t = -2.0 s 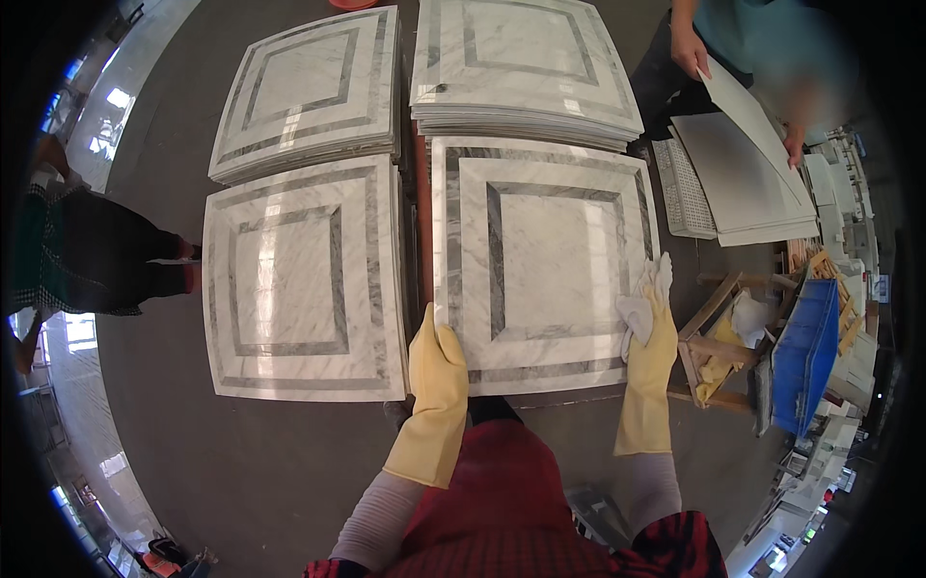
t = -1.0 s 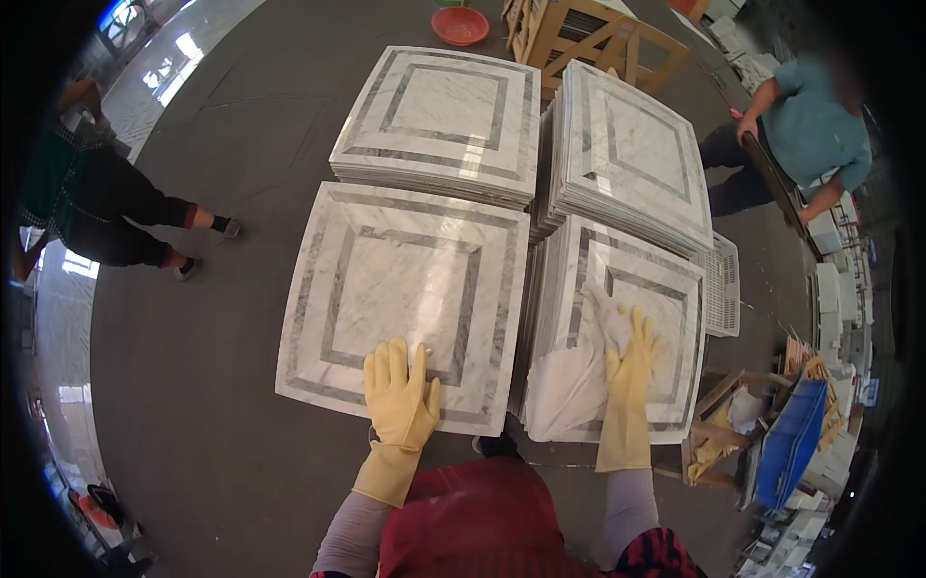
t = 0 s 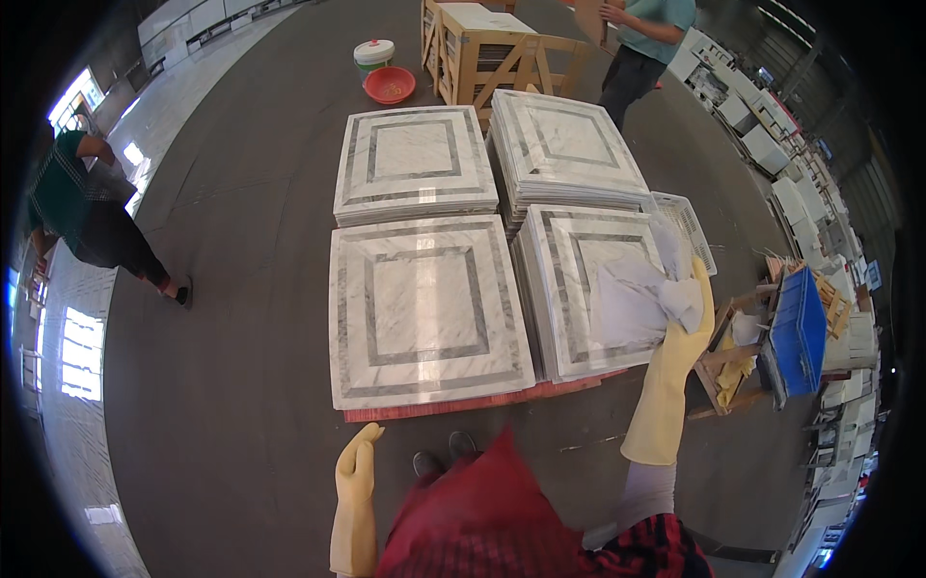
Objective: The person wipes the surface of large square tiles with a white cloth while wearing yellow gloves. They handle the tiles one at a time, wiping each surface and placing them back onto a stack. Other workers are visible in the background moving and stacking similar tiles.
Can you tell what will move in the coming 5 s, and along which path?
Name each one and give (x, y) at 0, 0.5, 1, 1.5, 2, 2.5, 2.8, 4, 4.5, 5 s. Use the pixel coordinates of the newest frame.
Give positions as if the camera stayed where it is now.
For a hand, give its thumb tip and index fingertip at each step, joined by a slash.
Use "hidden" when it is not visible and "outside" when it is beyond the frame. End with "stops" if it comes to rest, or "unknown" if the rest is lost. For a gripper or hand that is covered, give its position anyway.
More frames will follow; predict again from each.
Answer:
white cloth: (651, 293) (579, 280) (666, 305) (576, 309) (314, 261) (378, 162) (391, 211) (463, 174) (390, 152) (451, 134)
left hand: (364, 443)/(371, 429) (438, 385)/(435, 355) (451, 371)/(445, 337) (456, 374)/(456, 353) (168, 344)/(179, 348) (166, 307)/(179, 309) (224, 229)/(236, 234) (378, 138)/(388, 139) (381, 128)/(390, 140) (373, 129)/(385, 134)
right hand: (655, 298)/(679, 261) (565, 297)/(577, 262) (650, 302)/(667, 290) (575, 322)/(586, 305) (308, 239)/(342, 226) (365, 155)/(387, 159) (375, 214)/(393, 185) (446, 169)/(476, 157) (364, 154)/(393, 137) (434, 127)/(457, 117)

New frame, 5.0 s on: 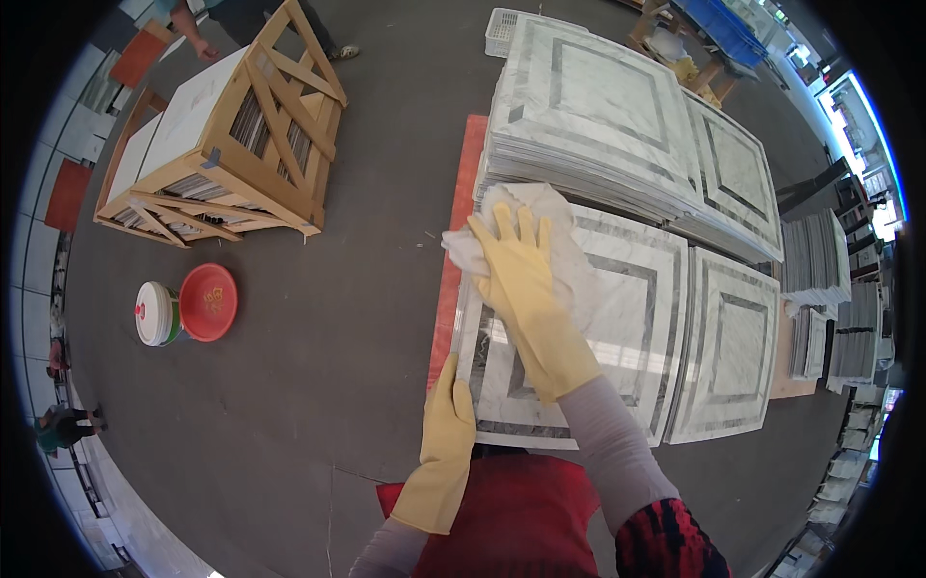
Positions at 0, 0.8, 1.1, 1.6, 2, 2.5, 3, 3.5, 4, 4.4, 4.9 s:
white cloth: (521, 246) (585, 238) (538, 207) (484, 324) (469, 399) (530, 478) (500, 400) (646, 406) (591, 355) (621, 321) (670, 272)
left hand: (456, 381)/(447, 357) (448, 384)/(436, 360) (452, 385)/(439, 362) (443, 392)/(436, 385) (395, 427)/(404, 420) (251, 395)/(258, 395) (297, 355)/(310, 349) (279, 298)/(287, 301) (390, 183)/(401, 179) (542, 125)/(566, 106) (553, 145)/(576, 126)
right hand: (475, 267)/(473, 221) (592, 231)/(614, 195) (486, 215)/(498, 181) (438, 371)/(430, 349) (447, 437)/(435, 423) (551, 497)/(567, 474) (474, 373)/(518, 353) (653, 421)/(674, 422) (541, 342)/(566, 323) (608, 292)/(641, 289) (659, 276)/(680, 258)

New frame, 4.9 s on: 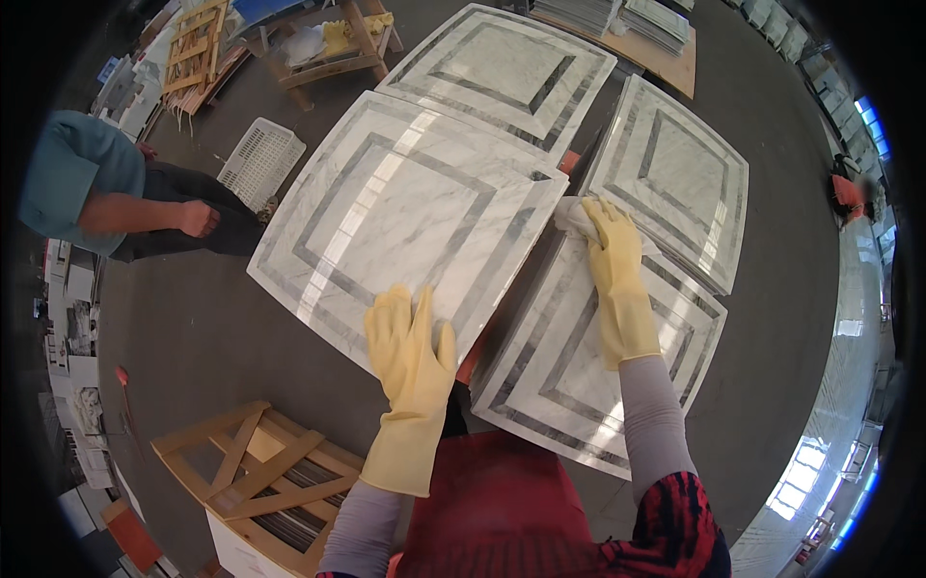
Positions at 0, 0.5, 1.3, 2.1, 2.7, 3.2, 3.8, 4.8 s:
white cloth: (593, 221) (538, 396) (602, 366) (420, 296) (520, 165) (415, 252) (461, 127) (388, 104)
left hand: (441, 327)/(425, 290) (439, 324)/(423, 288) (441, 326)/(423, 291) (302, 298)/(324, 274) (515, 190)/(530, 165) (412, 283)/(426, 251) (454, 134)/(470, 110) (381, 117)/(397, 87)
right hand: (592, 234)/(584, 202) (540, 441)/(519, 423) (559, 376)/(579, 343) (467, 345)/(492, 294) (505, 216)/(508, 179) (421, 305)/(418, 282) (448, 149)/(449, 133) (386, 131)/(381, 117)

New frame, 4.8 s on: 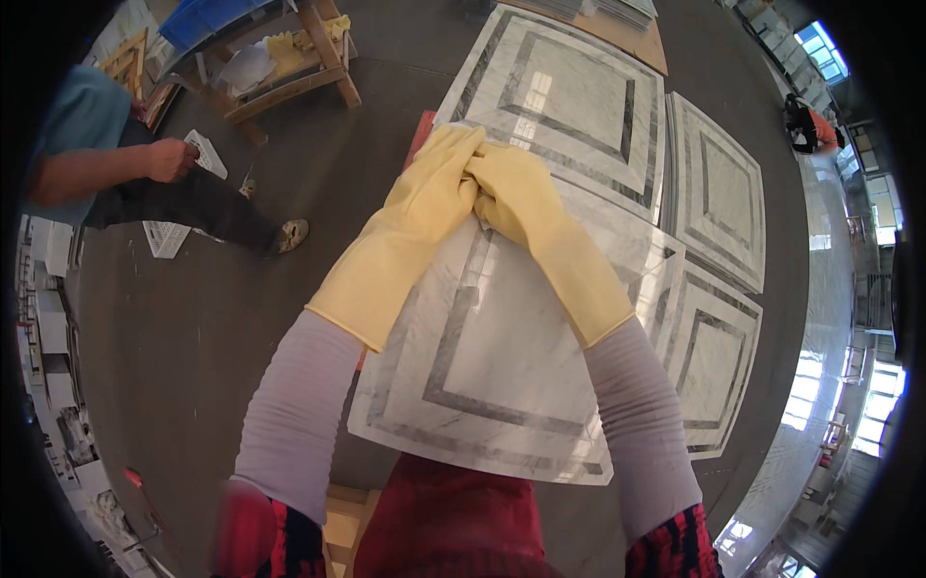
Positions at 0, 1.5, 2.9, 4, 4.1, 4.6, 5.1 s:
white cloth: (470, 156) (664, 242) (437, 277) (639, 224) (658, 250) (502, 401) (513, 244)
left hand: (467, 175)/(483, 133) (669, 263)/(679, 231) (406, 328)/(391, 265) (655, 273)/(675, 235) (658, 304)/(684, 267) (487, 454)/(486, 412) (543, 289)/(554, 230)
right hand: (472, 192)/(459, 173) (661, 264)/(652, 243) (411, 313)/(402, 295) (633, 258)/(641, 231) (637, 286)/(647, 260) (484, 435)/(471, 402) (533, 277)/(529, 234)

